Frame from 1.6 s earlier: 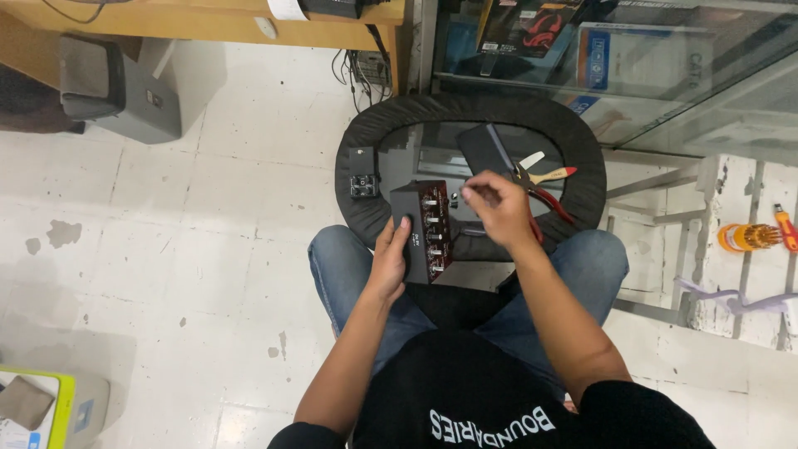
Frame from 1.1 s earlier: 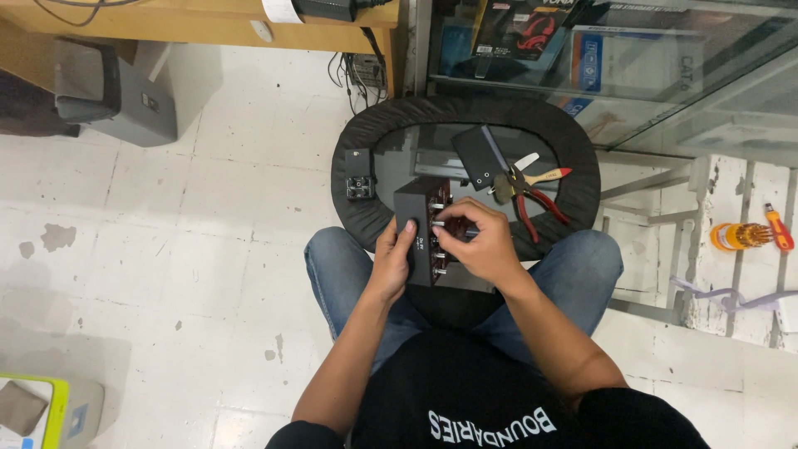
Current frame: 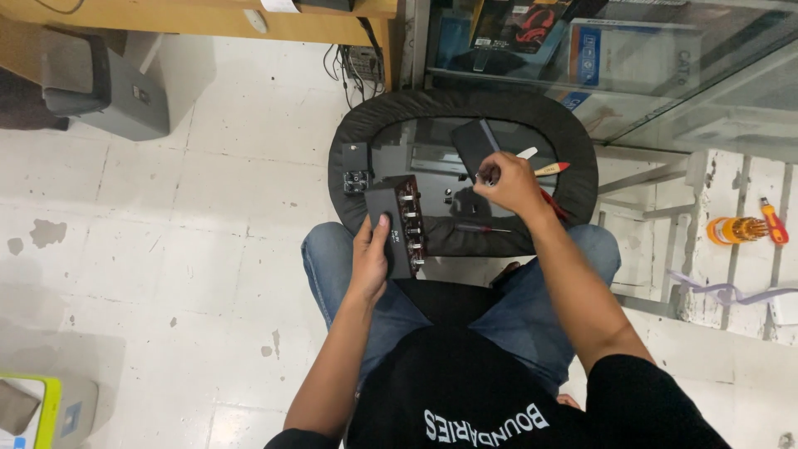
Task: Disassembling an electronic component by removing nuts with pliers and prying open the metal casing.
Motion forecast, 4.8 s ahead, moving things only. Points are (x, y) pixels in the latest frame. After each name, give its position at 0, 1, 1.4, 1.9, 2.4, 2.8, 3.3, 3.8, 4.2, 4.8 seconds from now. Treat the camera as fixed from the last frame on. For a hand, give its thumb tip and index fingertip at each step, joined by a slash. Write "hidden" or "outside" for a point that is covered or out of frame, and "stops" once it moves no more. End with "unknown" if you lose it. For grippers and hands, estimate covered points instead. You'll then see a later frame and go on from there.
black electronic box with circuit boards: (395, 227) (415, 232) (421, 231) (422, 233) (423, 232) (426, 232) (425, 229) (408, 229) (405, 232) (423, 226)
small silver nut: hidden hidden (441, 210) (441, 212) (443, 211) (448, 213) (446, 210) (453, 191) (487, 168) (490, 167)
left hand: (385, 214)/(390, 202) (404, 219)/(408, 205) (417, 223)/(422, 207) (417, 225)/(425, 211) (420, 226)/(429, 216) (423, 227)/(433, 222) (422, 226)/(431, 214) (404, 221)/(408, 206) (392, 222)/(395, 205) (406, 215)/(406, 193)
right hand: (477, 181)/(482, 171) (444, 202)/(447, 186) (437, 209)/(438, 205) (434, 209)/(442, 209) (438, 215)/(442, 209) (450, 215)/(445, 206) (440, 218)/(449, 200) (450, 194)/(459, 180) (485, 170)/(491, 159) (452, 208)/(454, 193)

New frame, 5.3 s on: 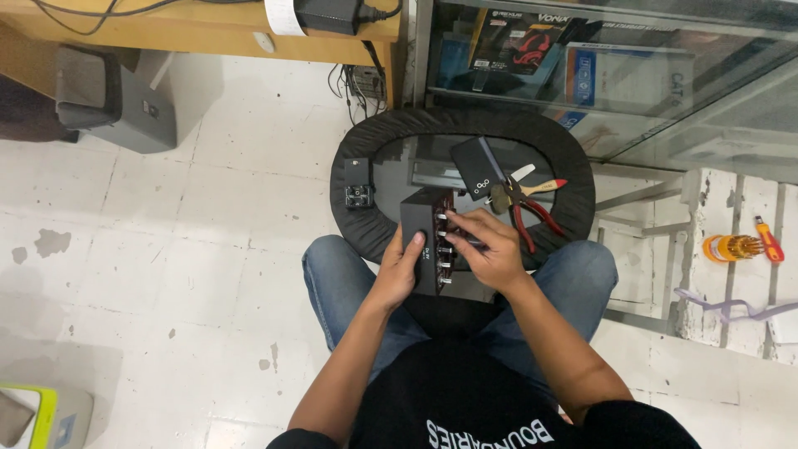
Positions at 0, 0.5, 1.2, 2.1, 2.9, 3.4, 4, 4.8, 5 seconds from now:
black electronic box with circuit boards: (426, 241) (443, 218) (437, 249) (438, 251) (432, 254) (428, 252) (434, 248) (433, 218) (436, 217)
left hand: (422, 233)/(420, 207) (460, 243)/(431, 200) (426, 234)/(412, 205) (423, 251)/(414, 206) (418, 255)/(421, 218) (417, 248)/(419, 217) (424, 252)/(420, 200) (421, 265)/(417, 181) (420, 264)/(427, 174)
right hand: (445, 234)/(445, 214) (453, 240)/(471, 211) (469, 233)/(462, 218) (460, 244)/(462, 222) (449, 243)/(456, 228) (449, 239)/(455, 224) (454, 236)/(461, 223) (510, 224)/(539, 205) (514, 225)/(546, 204)

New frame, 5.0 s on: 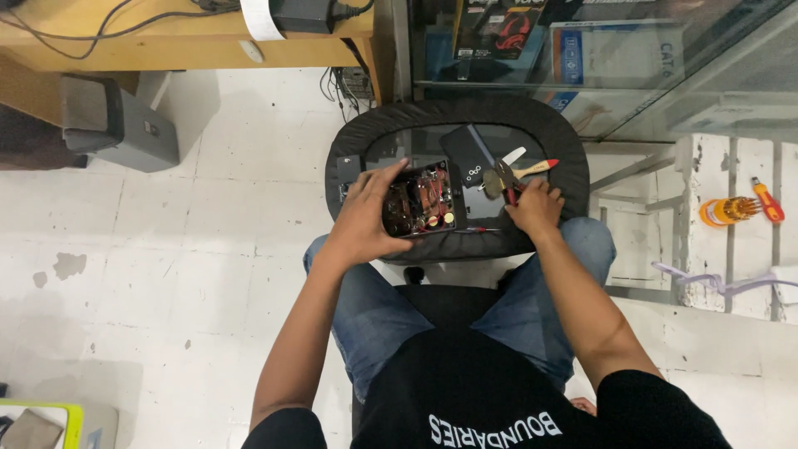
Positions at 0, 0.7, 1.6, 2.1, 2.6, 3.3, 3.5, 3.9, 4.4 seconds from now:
black electronic box with circuit boards: (418, 201) (400, 180) (405, 184) (407, 185) (408, 185) (407, 213) (407, 209) (391, 213) (392, 214)
red-handled pliers: (511, 185) (516, 189) (502, 187) (505, 183) (502, 179) (516, 182) (505, 216) (517, 174) (517, 179)
left hand: (407, 249)/(404, 159) (377, 232)/(385, 135) (387, 226)/(387, 142) (389, 222)/(392, 143) (393, 232)/(391, 146) (399, 252)/(400, 173) (405, 256)/(395, 172) (391, 259)/(377, 179) (393, 263)/(374, 177)
right hand: (507, 208)/(537, 184) (521, 213)/(533, 203) (519, 222)/(538, 200) (535, 211)/(537, 159) (536, 192)/(521, 150) (576, 145)/(570, 139) (546, 195)/(536, 195) (562, 181)/(551, 184) (547, 181)/(565, 176)

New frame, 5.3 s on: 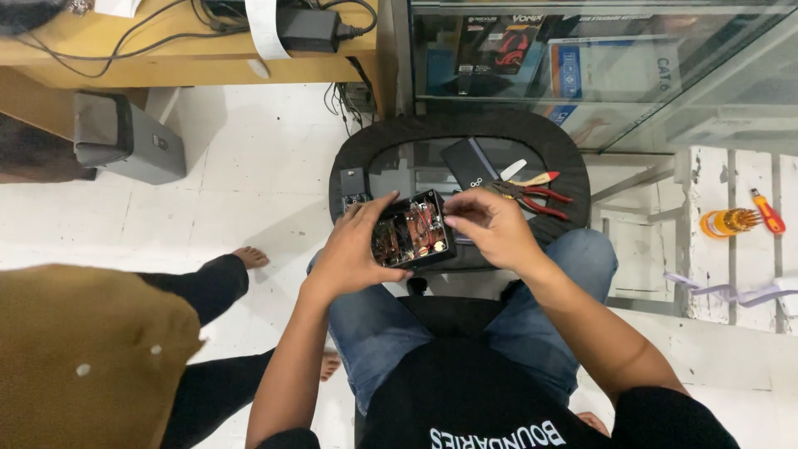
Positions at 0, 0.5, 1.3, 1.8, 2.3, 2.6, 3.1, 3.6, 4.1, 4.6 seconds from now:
left hand: (408, 280)/(396, 192) (407, 276)/(396, 188) (413, 275)/(419, 217) (413, 278)/(422, 223) (415, 285)/(423, 228) stops
right hand: (450, 219)/(446, 205) (451, 222)/(450, 204) (448, 215)/(442, 205) (448, 216)/(443, 203) (450, 226)/(446, 199) (445, 230)/(441, 214) (448, 222)/(443, 211) (449, 230)/(442, 207) (451, 234)/(444, 217) (447, 234)/(441, 220)

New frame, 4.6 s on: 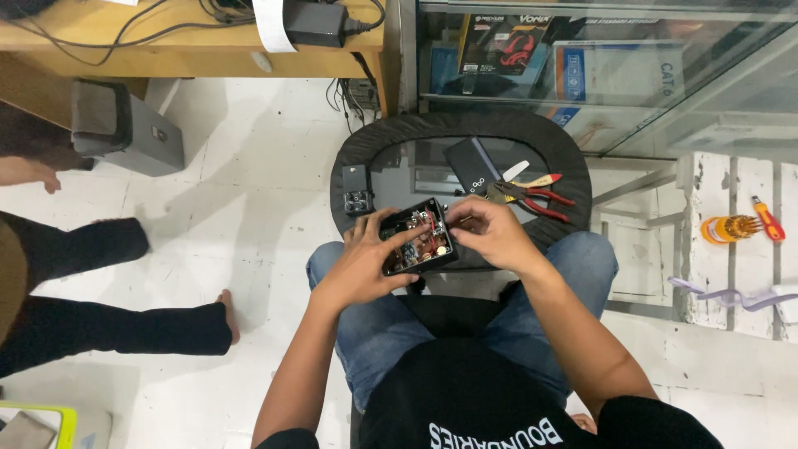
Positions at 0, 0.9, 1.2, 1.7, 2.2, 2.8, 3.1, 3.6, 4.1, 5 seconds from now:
black electronic box with circuit boards: (415, 238) (416, 242) (398, 230) (403, 234) (428, 226) (412, 223) stops
small metal ring nut: (449, 224) (451, 226) (491, 192) (484, 210) (486, 211) (486, 211) (486, 211) (486, 211) (486, 211) hidden
left hand: (419, 283)/(427, 228) (421, 284)/(427, 230) (407, 270)/(403, 214) (410, 270)/(393, 209) (421, 267)/(419, 200) (423, 230)/(408, 208) (414, 225)/(404, 202) (418, 224)/(402, 206) (421, 227)/(413, 211) (448, 234)/(443, 217)
right hand: (451, 232)/(446, 218) (454, 236)/(449, 213) (494, 189)/(499, 175) (485, 213)/(485, 203) (450, 230)/(451, 208) (434, 241)/(448, 211) (431, 244)/(451, 209) (434, 244)/(462, 204) (437, 242)/(465, 208) (444, 238)/(464, 206)

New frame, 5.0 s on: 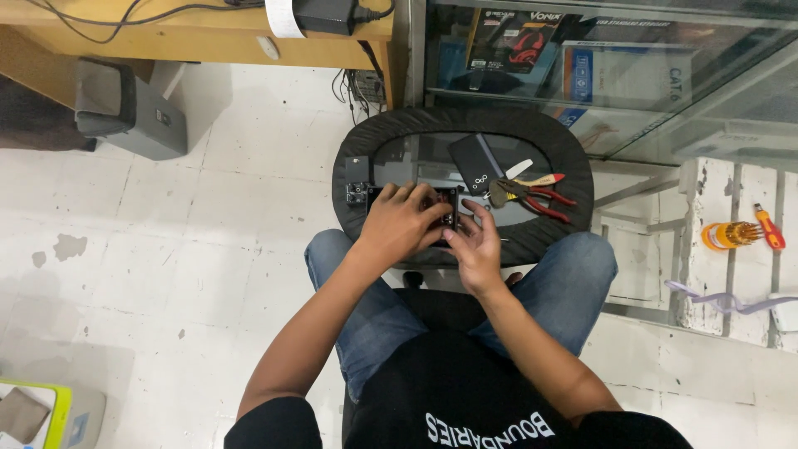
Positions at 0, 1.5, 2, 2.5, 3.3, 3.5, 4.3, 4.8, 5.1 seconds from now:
black electronic box with circuit boards: (415, 216) (426, 228) (441, 218) (439, 236) (443, 236) (443, 232) (442, 234) (437, 230) (433, 230)
left hand: (449, 226)/(444, 209) (410, 204)/(409, 183) (420, 215)/(425, 194) (432, 235)/(439, 208) (437, 231)/(440, 214) (436, 226)/(438, 213) (432, 210)/(438, 203) (421, 204)/(428, 196) (417, 211)/(419, 194)
right hand: (445, 231)/(466, 200) (467, 219)/(475, 195) (475, 201)/(476, 191) (469, 197)/(475, 191) (466, 198)/(473, 192) (462, 211)/(485, 194) (448, 231)/(460, 201) (449, 232)/(459, 214) (462, 236)/(458, 222)

